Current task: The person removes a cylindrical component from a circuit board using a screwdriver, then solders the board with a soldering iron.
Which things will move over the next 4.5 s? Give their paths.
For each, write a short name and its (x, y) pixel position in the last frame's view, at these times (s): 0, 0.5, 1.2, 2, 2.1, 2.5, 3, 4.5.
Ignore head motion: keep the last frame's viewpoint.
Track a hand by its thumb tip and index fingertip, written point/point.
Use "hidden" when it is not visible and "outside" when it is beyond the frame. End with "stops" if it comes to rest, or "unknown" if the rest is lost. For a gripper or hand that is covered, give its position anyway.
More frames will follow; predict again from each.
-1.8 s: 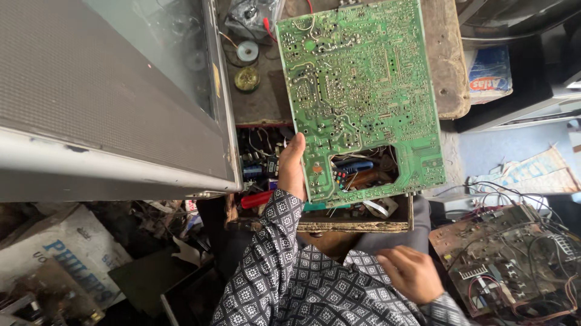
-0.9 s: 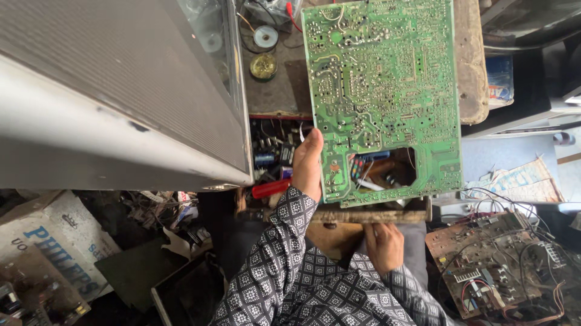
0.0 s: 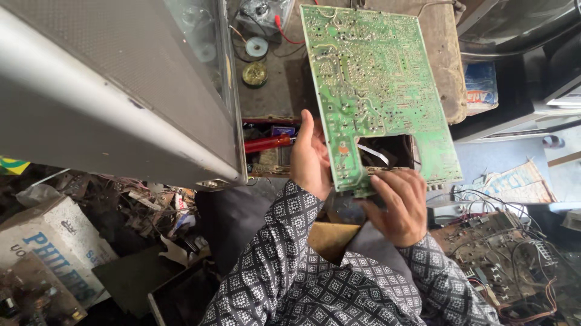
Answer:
green circuit board: (379, 98) (398, 49) (378, 111) (374, 122) (373, 122) (375, 123) (373, 121) (377, 99)
left hand: (303, 112)/(341, 117) (330, 64)/(361, 69) (322, 140)/(335, 135) (302, 155)/(319, 150) (302, 156)/(318, 151) (305, 157)/(320, 149) (304, 158)/(319, 152) (321, 144)/(330, 135)
right hand: (358, 198)/(375, 177) (454, 115)/(469, 94) (360, 217)/(365, 203) (332, 163)/(338, 153) (331, 164)/(337, 156) (329, 155)/(331, 154) (341, 159)/(330, 167) (306, 132)/(304, 103)

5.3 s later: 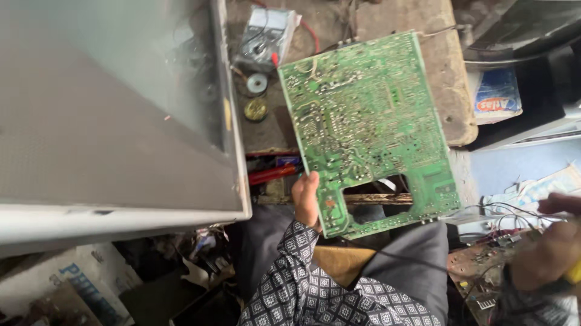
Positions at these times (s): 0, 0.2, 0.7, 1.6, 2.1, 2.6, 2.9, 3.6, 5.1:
green circuit board: (368, 134) (361, 135) (351, 135) (351, 145) (351, 146) (352, 145) (350, 145) (350, 143) (372, 132)
yellow soldering iron: (574, 272) (474, 265) outside (513, 88) (517, 90) (515, 101) (531, 101) (531, 103) hidden
left hand: (313, 172)/(323, 164) (304, 171)/(315, 167) (297, 176)/(313, 173) (297, 187)/(314, 185) (296, 188)/(312, 186) (297, 188)/(313, 187) (296, 188)/(313, 187) (296, 187)/(313, 186) (317, 165)/(324, 170)
right hand: (542, 213)/(566, 195) (473, 272)/(500, 260) outside (521, 82)/(520, 85) (530, 86)/(526, 88) (531, 99)/(524, 100) (551, 98)/(543, 101) (554, 99)/(547, 102) outside/(579, 211)

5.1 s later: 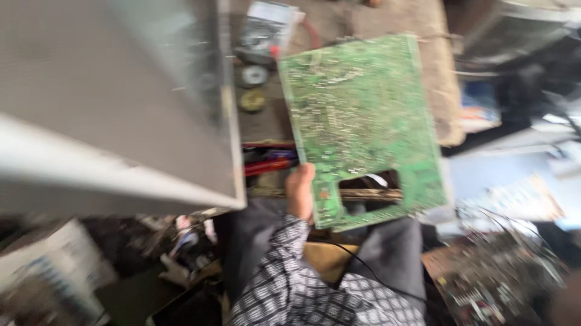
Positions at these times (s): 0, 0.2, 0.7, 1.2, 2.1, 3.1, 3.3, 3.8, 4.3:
green circuit board: (363, 131) (356, 133) (352, 136) (352, 135) (355, 133) (365, 127) stops
yellow soldering iron: hidden (565, 151) (509, 117) (503, 115) (543, 174) (398, 208) (391, 214) (389, 216) (397, 213)
left hand: (309, 161)/(315, 167) (304, 165)/(315, 167) (298, 170)/(314, 166) (299, 171)/(315, 169) (302, 171)/(314, 173) (313, 168)/(326, 159) stops
right hand: (561, 210)/(552, 206) outside (525, 113)/(519, 115) (520, 111)/(513, 113) (560, 188)/(546, 183) (416, 218)/(408, 210) (402, 224)/(400, 217) (400, 227)/(398, 217) (410, 224)/(408, 214)

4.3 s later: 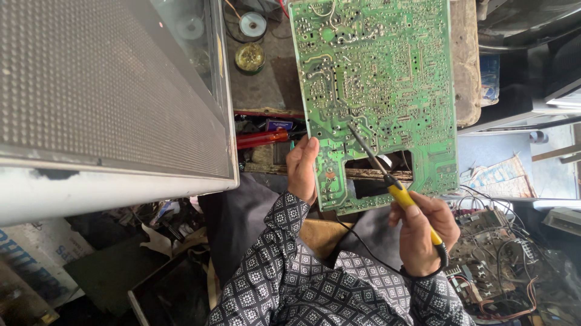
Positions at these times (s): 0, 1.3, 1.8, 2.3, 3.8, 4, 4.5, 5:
yellow soldering iron: (401, 196) (394, 195) (397, 197) (393, 194) (404, 186) (392, 196) (387, 197) (387, 198)
right hand: (414, 207)/(413, 197) (406, 207)/(405, 198) (406, 207)/(408, 198) (392, 219)/(398, 197) (422, 194)/(413, 187) (402, 207)/(403, 201) (389, 210)/(396, 198) (389, 211)/(394, 199)

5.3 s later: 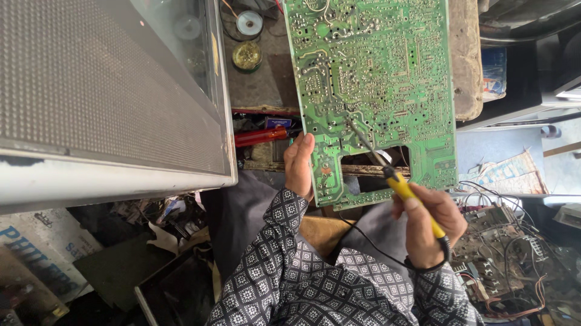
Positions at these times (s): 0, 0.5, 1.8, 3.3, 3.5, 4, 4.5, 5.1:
yellow soldering iron: (400, 187) (396, 188) (395, 188) (395, 187) (398, 188) (389, 189) (386, 190) (399, 193)
right hand: (410, 198)/(411, 189) (410, 197)/(406, 187) (407, 197)/(405, 188) (405, 197)/(405, 188) (413, 195)/(407, 185) (398, 200)/(399, 191) (392, 203)/(396, 193) (413, 201)/(410, 191)

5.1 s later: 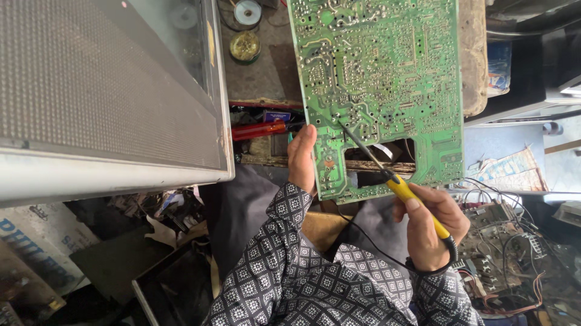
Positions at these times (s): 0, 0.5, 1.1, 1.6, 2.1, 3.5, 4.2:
yellow soldering iron: (401, 189) (393, 189) (394, 188) (386, 190) (394, 191) (373, 198) (377, 195)
right hand: (416, 198)/(413, 188) (399, 200)/(402, 189) (406, 199)/(403, 185) (394, 203)/(397, 192) (407, 200)/(403, 188) (366, 218)/(376, 198) (380, 214)/(391, 196)

